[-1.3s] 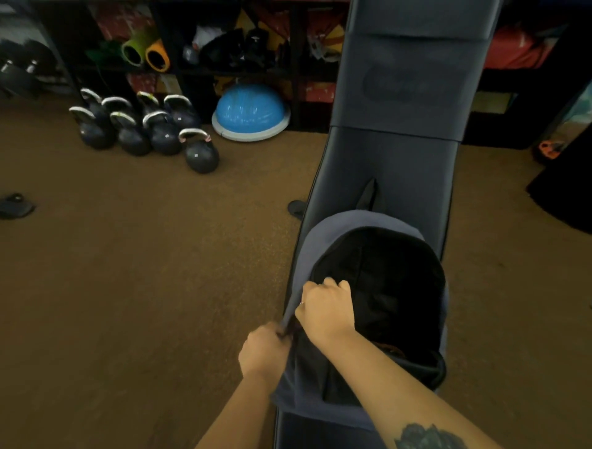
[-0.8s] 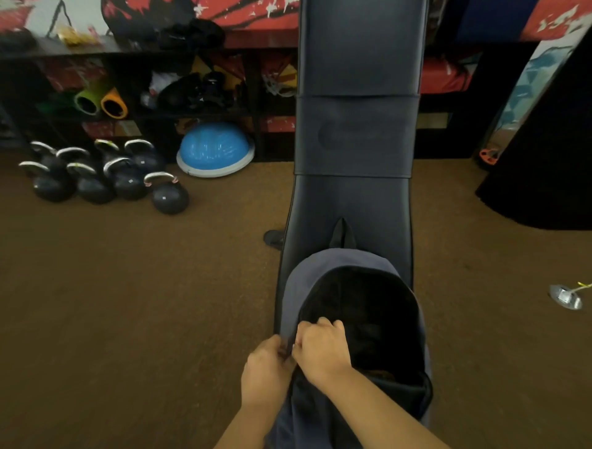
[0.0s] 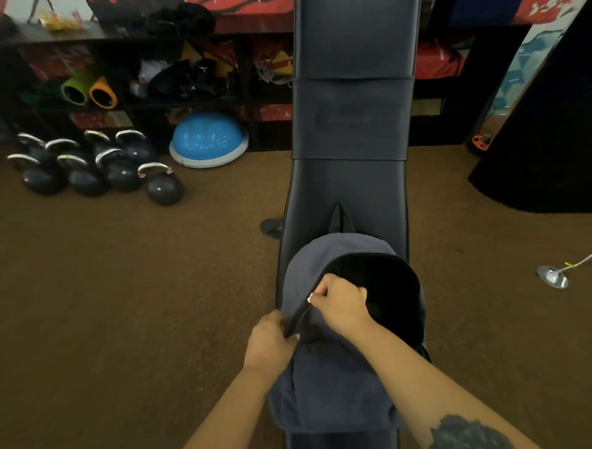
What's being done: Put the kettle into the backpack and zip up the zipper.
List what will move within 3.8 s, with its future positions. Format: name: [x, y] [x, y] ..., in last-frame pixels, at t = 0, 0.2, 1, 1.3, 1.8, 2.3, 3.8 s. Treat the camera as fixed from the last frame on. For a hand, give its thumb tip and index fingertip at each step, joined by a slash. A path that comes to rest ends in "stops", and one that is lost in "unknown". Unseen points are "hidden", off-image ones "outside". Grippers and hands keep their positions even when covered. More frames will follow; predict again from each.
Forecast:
left hand: [299, 331]/[290, 326] [311, 307]/[299, 290] [323, 288]/[316, 277] [320, 285]/[314, 285] [347, 275]/[343, 266] [350, 269]/[348, 264] [404, 264]/[399, 265]
right hand: [314, 291]/[317, 296] [309, 292]/[310, 297] [326, 276]/[328, 281] [338, 272]/[346, 277] [355, 264]/[360, 269] [396, 268]/[404, 274] [427, 322]/[423, 325]

